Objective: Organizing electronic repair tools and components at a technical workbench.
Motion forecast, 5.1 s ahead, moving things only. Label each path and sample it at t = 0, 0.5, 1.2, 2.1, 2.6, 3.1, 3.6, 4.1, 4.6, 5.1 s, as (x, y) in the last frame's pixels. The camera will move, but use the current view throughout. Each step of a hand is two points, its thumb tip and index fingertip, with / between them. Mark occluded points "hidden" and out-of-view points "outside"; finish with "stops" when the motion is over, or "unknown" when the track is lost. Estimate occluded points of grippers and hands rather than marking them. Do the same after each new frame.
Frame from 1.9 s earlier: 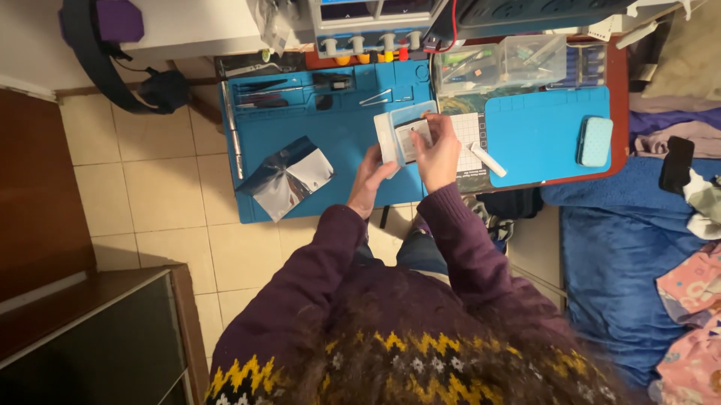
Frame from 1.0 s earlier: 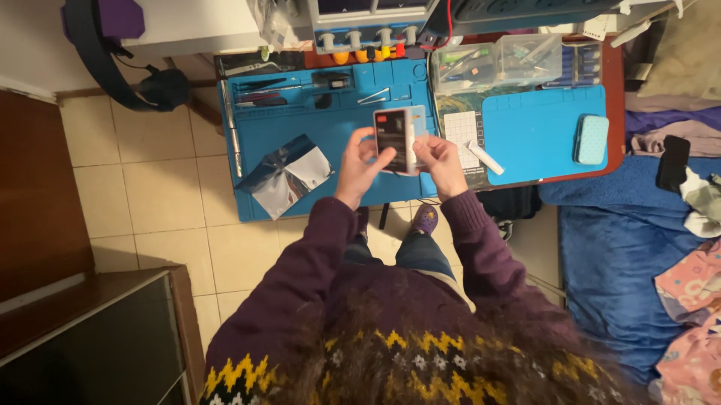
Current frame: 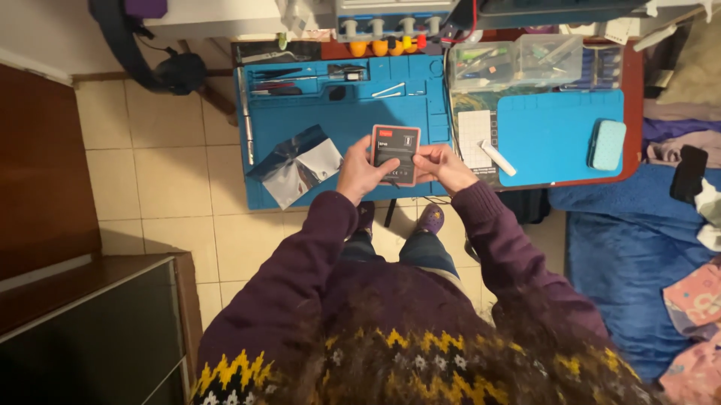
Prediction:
battery in clear plastic case: (395, 155) (385, 153) (376, 152) hidden hidden hidden hidden (378, 146) stops
silver anti-static bag: (296, 166) (296, 166) (296, 166) (352, 164) (343, 180) (351, 186) (393, 202) (311, 132) outside outside
left hand: (398, 162)/(391, 143) (385, 168)/(376, 146) (279, 157)/(269, 131) (339, 162)/(331, 138) (308, 153)/(314, 139) (346, 185)/(339, 178) (377, 190)/(375, 173) (285, 134)/(289, 126) (223, 95)/(233, 99) (221, 83)/(234, 90)
right hand: (414, 158)/(403, 160) (403, 159)/(393, 144) (383, 165)/(385, 163) (365, 151)/(366, 138) (362, 166)/(356, 153) (372, 193)/(364, 188) (408, 212)/(409, 218) (340, 144)/(344, 132) outside outside

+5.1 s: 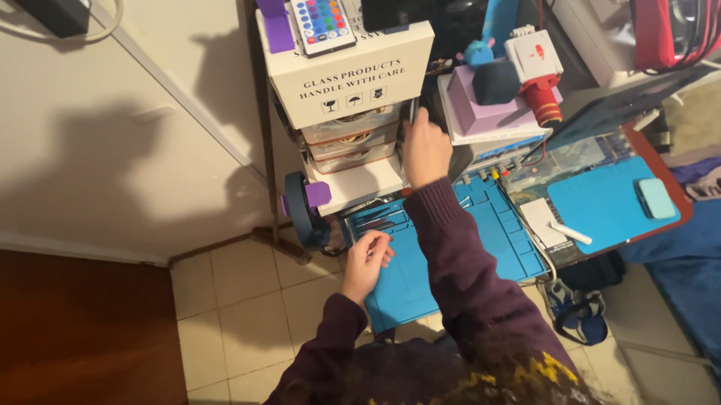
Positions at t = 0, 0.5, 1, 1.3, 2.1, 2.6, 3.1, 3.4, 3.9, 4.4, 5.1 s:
battery in clear plastic case: (468, 253) (468, 253) (468, 253) (468, 253) (468, 253) (468, 253) (468, 253) (468, 253) (468, 253) (463, 252) (390, 251)
left hand: (385, 239)/(391, 241) (392, 226)/(394, 221) (404, 184)/(401, 161) (399, 170)/(395, 154) (391, 196)/(386, 178) (405, 197)/(402, 170) (379, 224)/(381, 219) (359, 282)/(359, 279) (359, 284)/(359, 282) (379, 281)/(379, 280) (359, 280)/(348, 264)
right hand: (406, 121)/(419, 124) (410, 142)/(416, 134) (414, 175)/(420, 173) (405, 162)/(412, 168) (420, 180)/(419, 165) (423, 189)/(420, 176) (435, 233)/(430, 226) (417, 241)/(414, 236) (417, 249)/(416, 245) (458, 267)/(481, 243) (386, 269)/(403, 241)

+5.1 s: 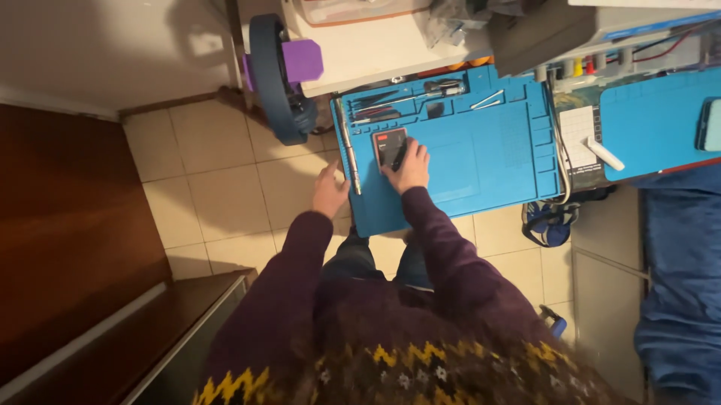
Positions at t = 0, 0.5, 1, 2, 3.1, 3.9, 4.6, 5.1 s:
battery in clear plastic case: (391, 150) (376, 154) (373, 158) (367, 156) stops
white glue tube: (605, 155) (605, 155) (605, 155) (589, 152) outside outside (660, 201) (605, 232)
left hand: (349, 178)/(337, 158) (352, 169)/(344, 145) (349, 169)/(343, 147) (553, 172)/(547, 170) (711, 157)/(682, 159) outside/(699, 142) (662, 209)/(646, 202) (602, 237)/(598, 227)
right hand: (383, 169)/(409, 138) (378, 176)/(393, 136) (380, 180)/(393, 138) (595, 165)/(606, 152) outside outside (615, 223)/(599, 221) (541, 166)/(545, 152)

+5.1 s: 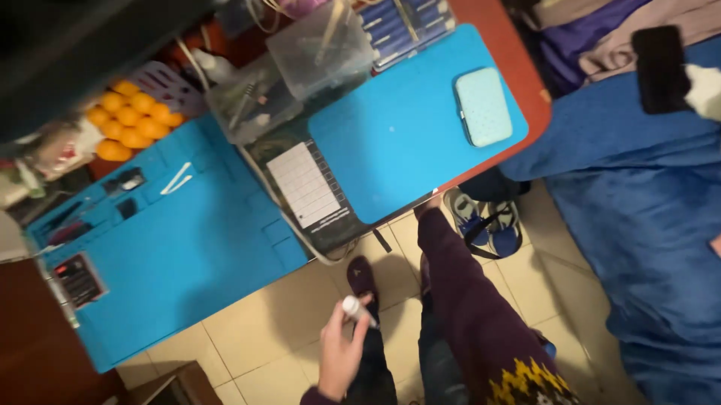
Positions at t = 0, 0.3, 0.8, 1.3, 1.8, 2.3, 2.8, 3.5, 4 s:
white glue tube: (357, 311) (372, 305) (398, 302) (448, 249) hidden hidden hidden hidden hidden
red multimeter with leads: hidden hidden hidden hidden hidden hidden hidden (163, 304) (211, 257)
left hand: (366, 315)/(363, 300) (378, 311)/(373, 299) (408, 306)/(401, 299) (445, 262)/(438, 248) (431, 269)/(427, 258) (417, 299)/(416, 297) (394, 287)/(394, 284) (157, 242)/(126, 233) (193, 272)/(189, 269)
right hand: (409, 188)/(405, 172) (417, 170)/(409, 160) (432, 179)/(427, 177) (462, 246)/(452, 242) (472, 253)/(463, 250) (448, 185)/(436, 179) (484, 157)/(518, 135) (215, 227)/(213, 190) (212, 262)/(225, 231)

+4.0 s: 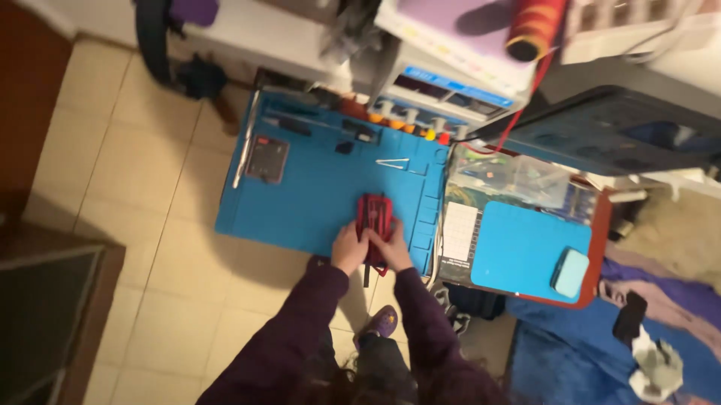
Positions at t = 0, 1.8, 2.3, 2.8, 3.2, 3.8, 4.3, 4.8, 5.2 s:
red multimeter with leads: (375, 225) (432, 220) (455, 245) (464, 257) (498, 277) (524, 285) (524, 286) (515, 275) (503, 275)
clear precision screwdriver case: hidden hidden hidden hidden (580, 240) (580, 217) (572, 211) (586, 220) (605, 247)
blue screwdriver set case: (579, 202) (579, 202) (579, 202) (579, 202) (579, 202) (579, 202) (571, 216) (582, 227) (594, 252)
left hand: (366, 227)/(351, 218) (437, 227)/(435, 218) (453, 261)/(456, 241) (465, 275)/(469, 250) (499, 290)/(502, 275) (527, 296)/(522, 282) (526, 296)/(521, 278) (516, 287)/(515, 278) (504, 284)/(506, 272)

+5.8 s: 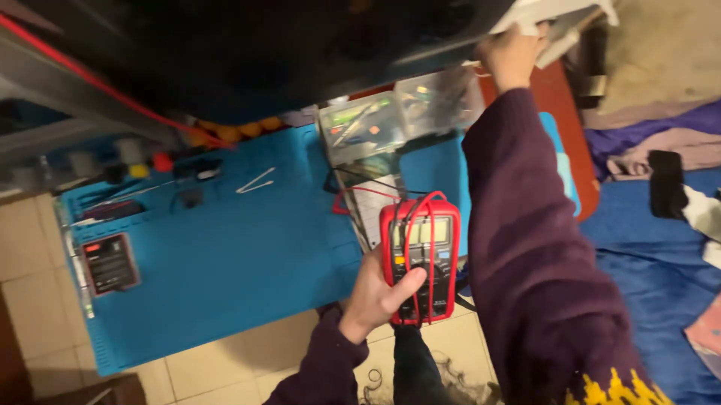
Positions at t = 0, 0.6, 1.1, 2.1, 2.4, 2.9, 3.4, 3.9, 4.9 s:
red multimeter with leads: (420, 261) (418, 242) (505, 160) (498, 193) (529, 289) (615, 371) (498, 188) (489, 70) hidden
left hand: (421, 274)/(424, 252) (416, 253)/(417, 228) (503, 160)/(503, 155) (505, 198)/(473, 163) (541, 309)/(495, 228) outside/(599, 315) (513, 187)/(498, 163) (503, 47)/(487, 30) (443, 59)/(443, 50)
right hand: (490, 41)/(499, 31) (501, 44)/(494, 31) (531, 121)/(488, 109) (499, 309)/(491, 305) outside (705, 273)/(713, 244) (518, 145)/(508, 113) (516, 25)/outside (485, 32)/(485, 20)

